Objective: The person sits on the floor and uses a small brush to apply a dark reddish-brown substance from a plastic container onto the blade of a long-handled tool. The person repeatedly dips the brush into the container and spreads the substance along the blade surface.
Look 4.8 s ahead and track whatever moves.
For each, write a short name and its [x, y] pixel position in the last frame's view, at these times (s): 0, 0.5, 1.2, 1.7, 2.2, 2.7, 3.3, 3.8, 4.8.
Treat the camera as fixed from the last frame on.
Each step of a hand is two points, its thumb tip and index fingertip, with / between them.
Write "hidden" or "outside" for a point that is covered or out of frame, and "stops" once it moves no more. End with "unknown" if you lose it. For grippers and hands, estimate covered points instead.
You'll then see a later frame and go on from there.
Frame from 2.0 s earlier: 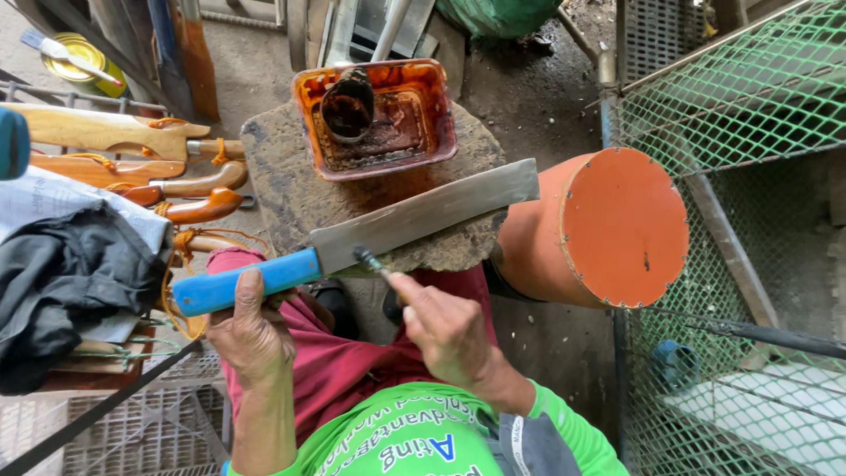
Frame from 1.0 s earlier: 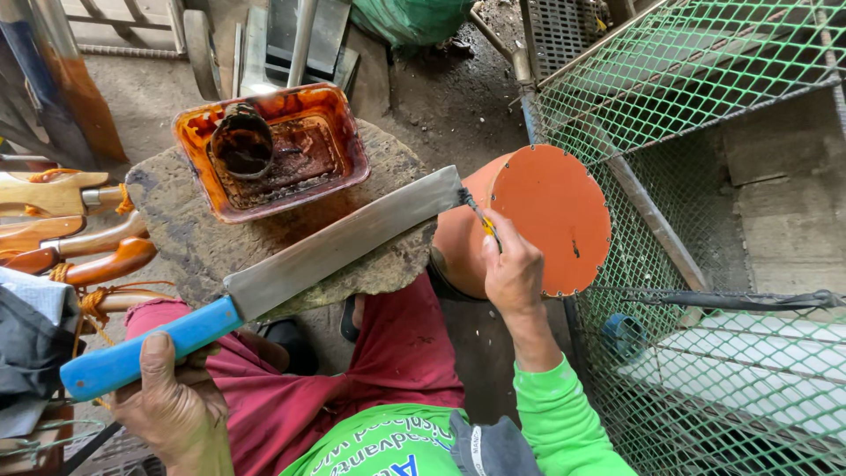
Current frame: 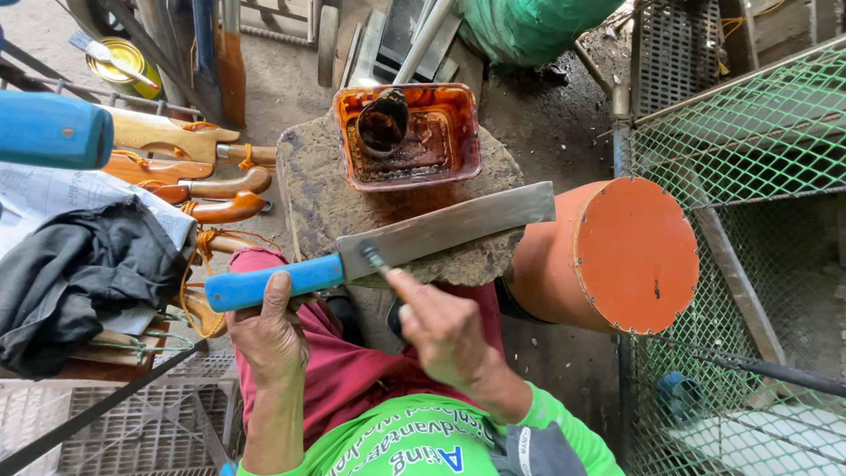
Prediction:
machete with blue handle: [383, 247] [371, 252] [368, 255] [381, 259] [381, 253] [399, 264] [368, 247] [362, 246] [375, 256]
small brush with yellow handle: [389, 274] [477, 251] [579, 213] [564, 266] [560, 290] [560, 289] [432, 141] [401, 122] [417, 158]
left hand: [279, 275]/[275, 278] [274, 281]/[268, 289] [276, 287]/[271, 293] [286, 289]/[272, 274] [291, 311]/[266, 270] [316, 333]/[283, 295] [259, 295]/[255, 295] [247, 290]/[266, 283] [252, 285]/[269, 282]
right hand: [410, 306]/[397, 266] [486, 275]/[483, 239] [577, 230]/[580, 203] [568, 278]/[570, 249] [571, 311]/[564, 283] [577, 311]/[562, 281] [449, 153]/[435, 125] [403, 129]/[397, 111] [430, 174]/[419, 140]

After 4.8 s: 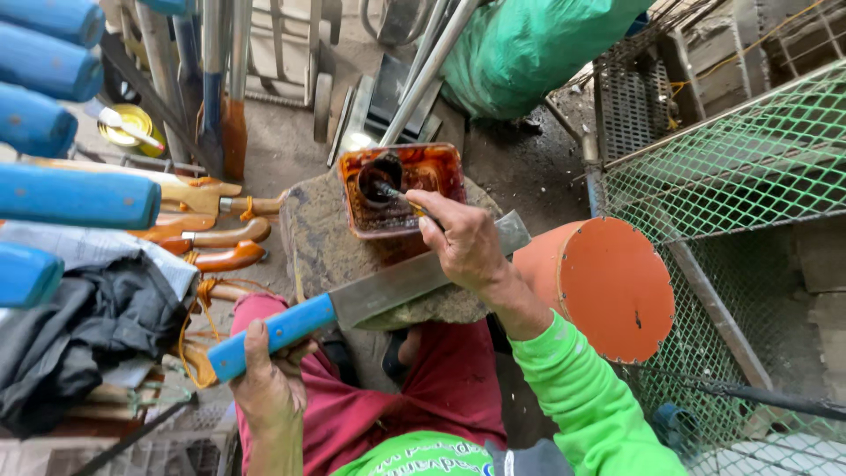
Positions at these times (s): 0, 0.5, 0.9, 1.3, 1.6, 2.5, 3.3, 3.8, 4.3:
small brush with yellow handle: [411, 204] [454, 289] [495, 286] [402, 327] [469, 295] [391, 316] [449, 289] [475, 276] [533, 242]
right hand: [423, 217]/[412, 188] [474, 297]/[455, 275] [510, 296]/[495, 281] [431, 343]/[419, 319] [474, 310]/[462, 288] [411, 324]/[399, 303] [464, 305]/[453, 281] [494, 292]/[488, 269] [534, 259]/[532, 234]

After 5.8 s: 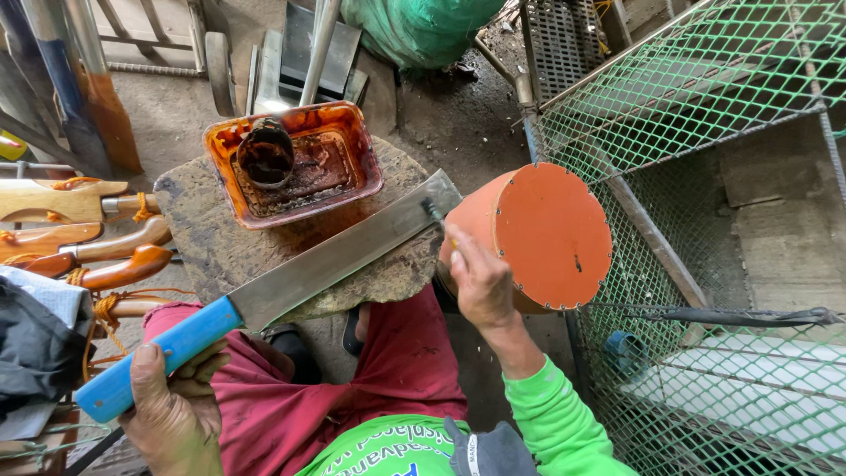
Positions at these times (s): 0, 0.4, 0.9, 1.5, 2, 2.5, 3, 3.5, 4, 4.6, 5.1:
small brush with yellow handle: [449, 234] [470, 221] [438, 247] [473, 222] [473, 219] [438, 251] [359, 300] [301, 337] [276, 349] [290, 340] [295, 338]
right hand: [464, 244]/[458, 217] [467, 241]/[462, 214] [448, 264]/[440, 236] [481, 240]/[478, 215] [484, 231]/[479, 206] [444, 270]/[432, 240] [377, 320]/[357, 292] [327, 357]/[296, 332] [306, 362]/[275, 335] [318, 351]/[292, 327] [324, 350]/[301, 326]

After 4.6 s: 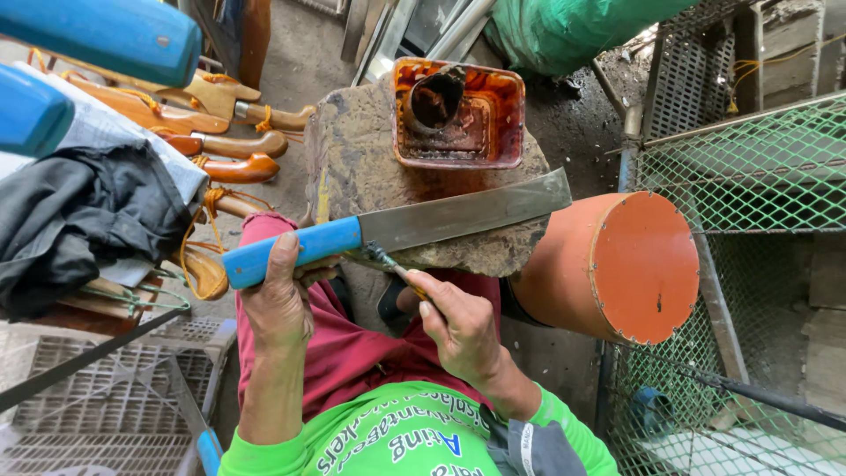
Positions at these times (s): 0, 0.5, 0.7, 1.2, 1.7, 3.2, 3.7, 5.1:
small brush with yellow handle: [410, 282] [413, 282] [466, 269] [483, 280] [481, 282] [568, 236] [592, 217] [608, 207]
left hand: [287, 240]/[298, 239] [284, 241]/[298, 242] [284, 239]/[292, 242] [282, 239]/[288, 241] [283, 240]/[290, 241] [281, 240]/[287, 245] [280, 243]/[286, 248] [283, 250]/[287, 255]
right hand: [429, 300]/[418, 270] [435, 301]/[422, 272] [476, 286]/[468, 257] [489, 294]/[482, 267] [485, 295]/[477, 268] [569, 248]/[567, 223] [591, 227]/[593, 205] [609, 216]/[610, 195]

